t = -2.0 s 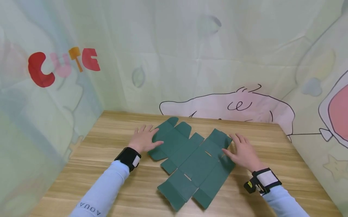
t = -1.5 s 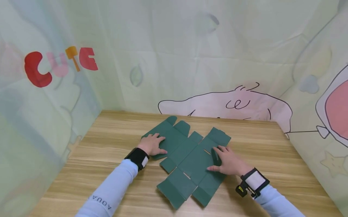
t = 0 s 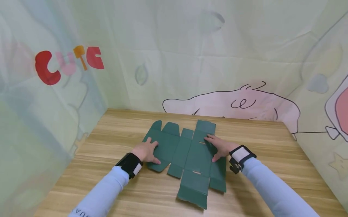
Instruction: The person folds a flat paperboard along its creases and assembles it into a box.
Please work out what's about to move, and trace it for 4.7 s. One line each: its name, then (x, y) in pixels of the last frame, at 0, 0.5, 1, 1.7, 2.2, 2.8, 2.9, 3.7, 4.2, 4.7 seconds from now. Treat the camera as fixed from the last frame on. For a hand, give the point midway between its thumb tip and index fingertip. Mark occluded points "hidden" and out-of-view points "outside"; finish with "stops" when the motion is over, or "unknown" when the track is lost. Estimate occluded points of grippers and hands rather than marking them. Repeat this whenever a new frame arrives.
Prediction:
left hand: (164, 153) (163, 157) (174, 143) (186, 154) (186, 154) (188, 154) (188, 154) (190, 155) stops
right hand: (211, 149) (210, 145) (216, 135) (223, 150) (223, 149) (222, 148) (222, 148) (218, 142) (216, 140) (214, 137)

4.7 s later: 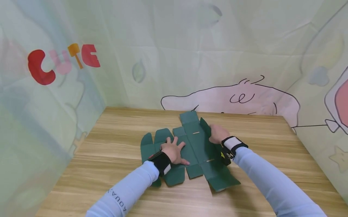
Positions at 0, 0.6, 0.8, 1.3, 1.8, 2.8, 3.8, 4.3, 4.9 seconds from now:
dark green paperboard box blank: (190, 151) (191, 149) (192, 150) (193, 151) (194, 153) (198, 160) stops
left hand: (191, 152) (191, 150) (191, 150) (188, 152) (188, 152) (183, 126) (188, 126) (190, 128) (192, 126)
right hand: (213, 133) (212, 130) (211, 128) (211, 128) (209, 128) (203, 128) stops

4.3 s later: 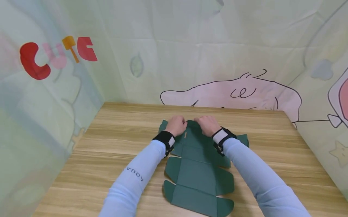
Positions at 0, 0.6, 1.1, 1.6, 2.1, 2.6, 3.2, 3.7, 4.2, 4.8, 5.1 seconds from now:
dark green paperboard box blank: (200, 157) (199, 157) (200, 157) (198, 159) (198, 158) (198, 158) (199, 152) (199, 146) (199, 143) stops
left hand: (190, 124) (192, 122) (193, 121) (193, 121) (194, 122) (194, 121) (185, 116) (182, 117) (179, 124) (180, 132) (183, 131)
right hand: (202, 124) (202, 125) (202, 124) (207, 126) (210, 127) (210, 128) (212, 122) (211, 118) (208, 116) stops

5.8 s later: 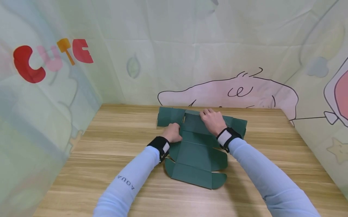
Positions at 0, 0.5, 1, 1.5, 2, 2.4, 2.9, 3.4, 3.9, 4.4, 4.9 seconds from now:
left hand: (184, 133) (183, 131) (185, 130) (185, 130) (185, 130) (183, 130) (170, 109) (170, 121) (169, 123) (169, 124) (173, 128)
right hand: (206, 115) (206, 115) (204, 114) (202, 115) (201, 118) stops

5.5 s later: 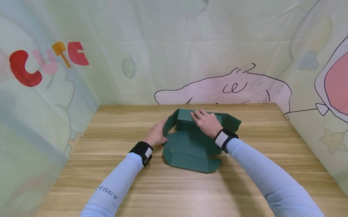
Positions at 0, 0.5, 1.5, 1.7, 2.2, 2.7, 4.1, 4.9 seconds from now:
left hand: (174, 130) (179, 133) (187, 125) (186, 122) (187, 120) (186, 120) (182, 118) (182, 121)

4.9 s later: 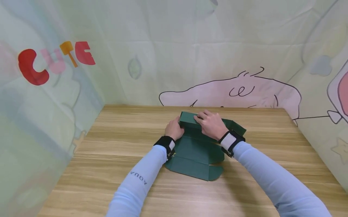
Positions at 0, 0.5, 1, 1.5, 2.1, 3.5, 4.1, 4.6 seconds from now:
right hand: (201, 119) (201, 119) (200, 119) (200, 118) (202, 117) (212, 115) stops

